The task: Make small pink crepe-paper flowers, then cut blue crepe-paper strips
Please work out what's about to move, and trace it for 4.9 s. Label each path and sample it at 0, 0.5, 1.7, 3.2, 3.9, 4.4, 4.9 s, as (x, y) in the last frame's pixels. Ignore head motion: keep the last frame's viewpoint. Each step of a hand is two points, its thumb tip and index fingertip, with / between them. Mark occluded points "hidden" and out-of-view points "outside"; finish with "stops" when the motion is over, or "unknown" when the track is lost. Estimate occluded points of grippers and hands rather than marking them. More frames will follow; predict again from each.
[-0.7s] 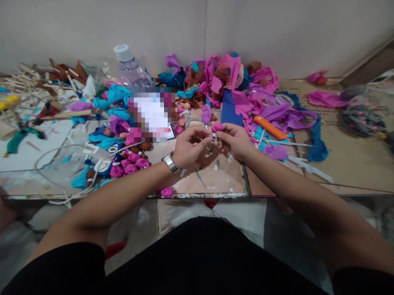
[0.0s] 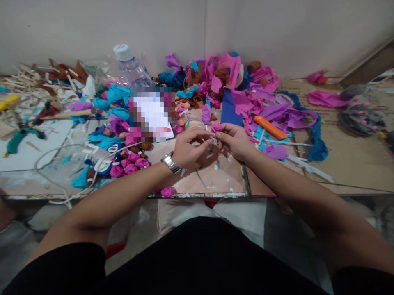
left hand: (213, 141)/(213, 135) (214, 141)/(211, 139) (208, 139)/(208, 139) (210, 140)/(207, 142) (202, 129)/(206, 127) (212, 136)/(210, 133) (213, 139)/(211, 135)

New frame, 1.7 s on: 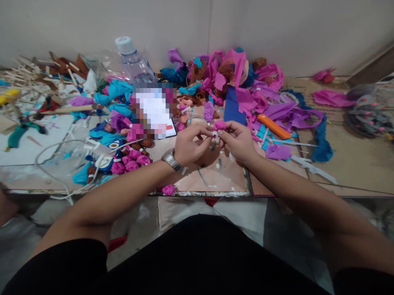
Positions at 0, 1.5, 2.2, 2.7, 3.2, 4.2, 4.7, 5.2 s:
left hand: (210, 137)/(211, 137) (212, 138)/(210, 140) (205, 127)/(209, 124) (216, 134)/(213, 131) (216, 137)/(214, 133) (212, 135)/(213, 131) (213, 137)/(214, 135) (213, 139)/(215, 139)

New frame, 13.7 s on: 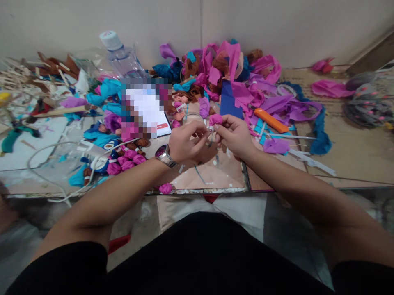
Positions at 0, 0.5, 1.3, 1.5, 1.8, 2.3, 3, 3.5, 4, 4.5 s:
left hand: (209, 134)/(206, 133) (208, 133)/(204, 133) (210, 133)/(207, 124) (209, 132)/(207, 129) (210, 134)/(208, 129) (211, 134)/(207, 134) (210, 132)/(207, 133) (207, 131)/(206, 128) (204, 130)/(205, 132) (209, 130)/(206, 129)

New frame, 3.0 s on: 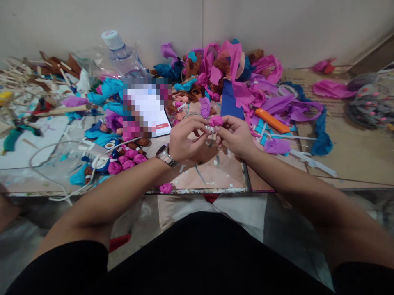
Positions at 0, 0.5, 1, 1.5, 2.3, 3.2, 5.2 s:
small pink crepe-paper flower: (215, 123) (214, 124) (214, 125) (214, 124) (212, 126) (209, 131) (187, 124)
left hand: (210, 132)/(208, 133) (207, 131)/(207, 128) (204, 130)/(206, 132) (210, 130)/(207, 129) (210, 129)/(205, 131) (209, 127)/(203, 129) (201, 118)/(200, 116)
right hand: (212, 127)/(212, 125) (211, 128)/(213, 127) (210, 129)/(212, 128) (211, 128)/(213, 127) (209, 130)/(212, 128) (208, 132)/(209, 129) (172, 118)/(172, 112)

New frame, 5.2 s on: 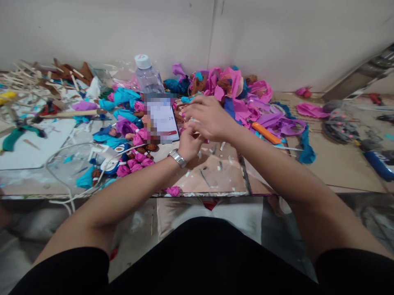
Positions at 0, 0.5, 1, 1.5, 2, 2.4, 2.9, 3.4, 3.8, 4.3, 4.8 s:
small pink crepe-paper flower: (195, 133) (213, 136) (214, 134) stops
left hand: (208, 128)/(207, 126) (212, 134)/(207, 136) (214, 133)/(209, 136) (216, 134)/(210, 135) (217, 134)/(207, 139) (217, 136)/(208, 136) stops
right hand: (187, 126)/(185, 121) (211, 135)/(208, 132) (210, 135)/(212, 136) (212, 135)/(213, 136) (214, 132)/(215, 134) (214, 133)/(215, 134) (214, 133)/(216, 133) (214, 132)/(216, 130) (216, 130)/(217, 128) (214, 132)/(215, 131) (215, 131)/(217, 133)

